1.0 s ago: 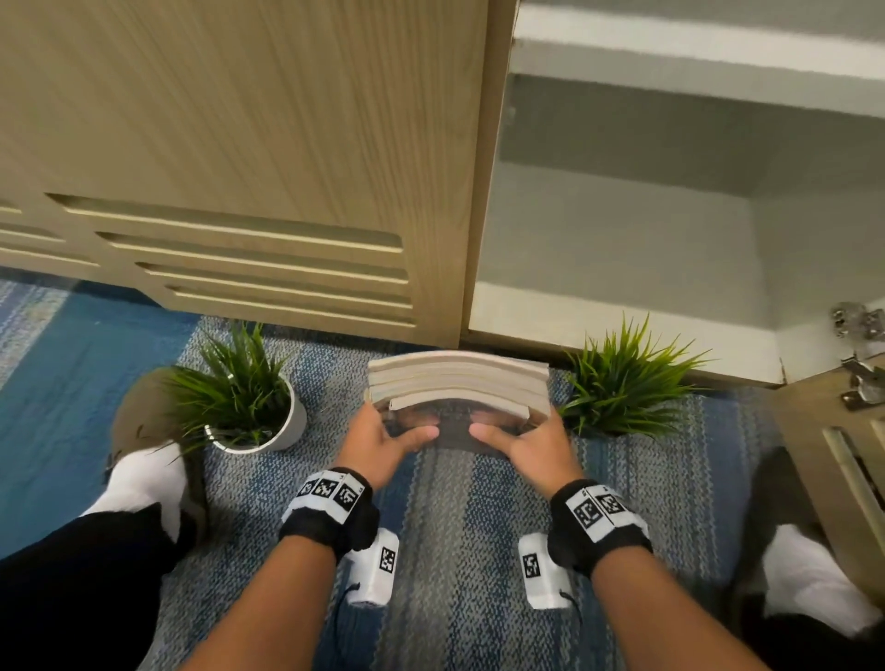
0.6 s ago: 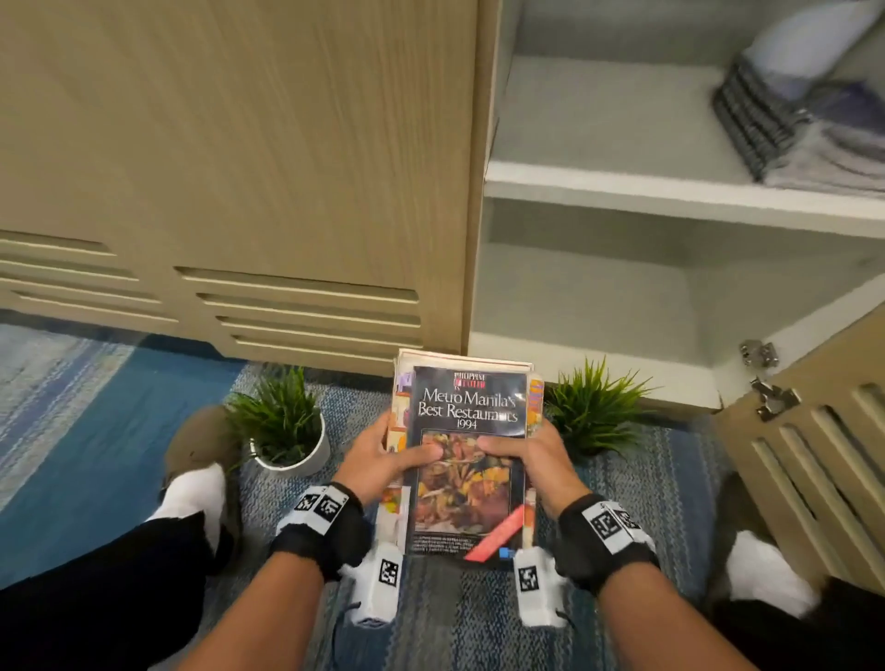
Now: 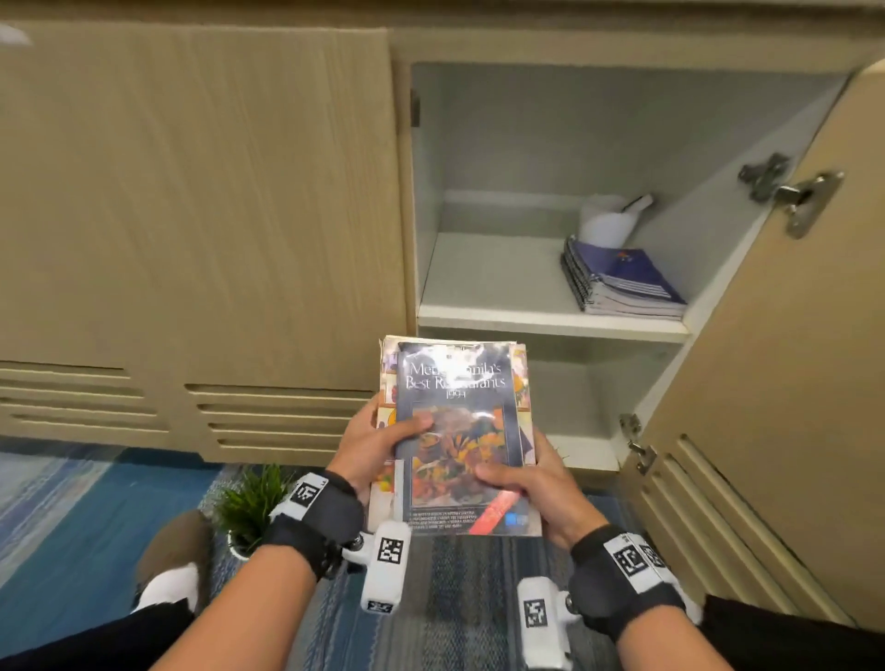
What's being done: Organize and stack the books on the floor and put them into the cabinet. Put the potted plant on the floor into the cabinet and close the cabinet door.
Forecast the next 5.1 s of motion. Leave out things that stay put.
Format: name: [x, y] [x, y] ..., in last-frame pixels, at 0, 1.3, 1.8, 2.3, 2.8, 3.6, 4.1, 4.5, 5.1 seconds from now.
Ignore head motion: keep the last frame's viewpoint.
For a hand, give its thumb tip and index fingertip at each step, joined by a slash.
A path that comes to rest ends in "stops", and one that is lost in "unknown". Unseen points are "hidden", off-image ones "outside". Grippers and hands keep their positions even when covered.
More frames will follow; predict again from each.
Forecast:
stack of books with dark restaurant guide on top: [456, 436] hidden hidden hidden [480, 258] stops
grass plant in white pot: [253, 512] [253, 512] [253, 512] [253, 512] [253, 512] [263, 509] [321, 523] [438, 447] [480, 374]
grass plant in black pot: [523, 488] [523, 488] [523, 488] [523, 488] [523, 488] [523, 487] [495, 500] [559, 433] [550, 380]

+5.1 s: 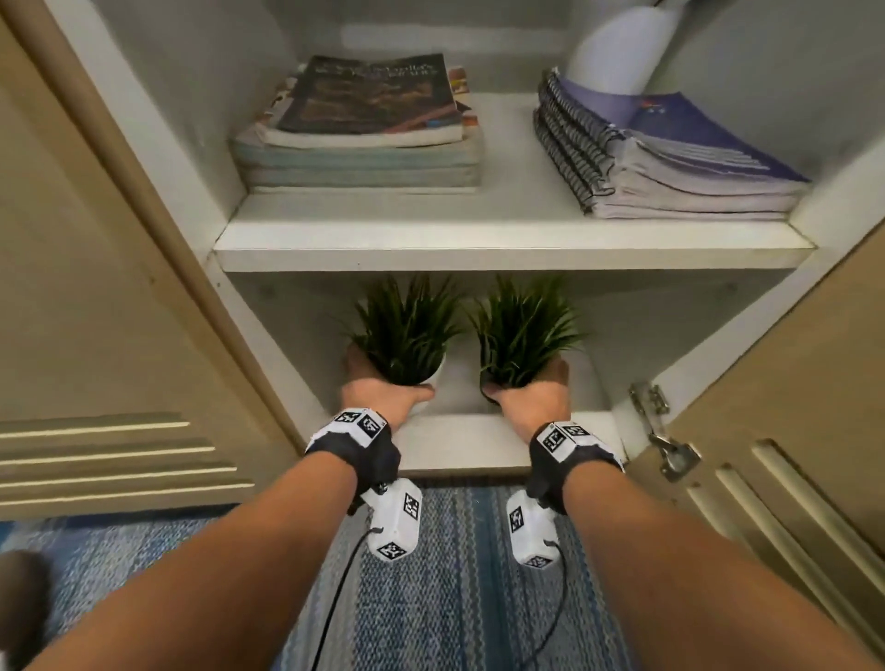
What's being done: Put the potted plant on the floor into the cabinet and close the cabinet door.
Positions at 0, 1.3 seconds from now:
grass plant in white pot: [407, 340] [377, 341]
left hand: [435, 387]/[385, 364] [426, 634]/[431, 608]
right hand: [480, 381]/[527, 359] [394, 562]/[443, 515]

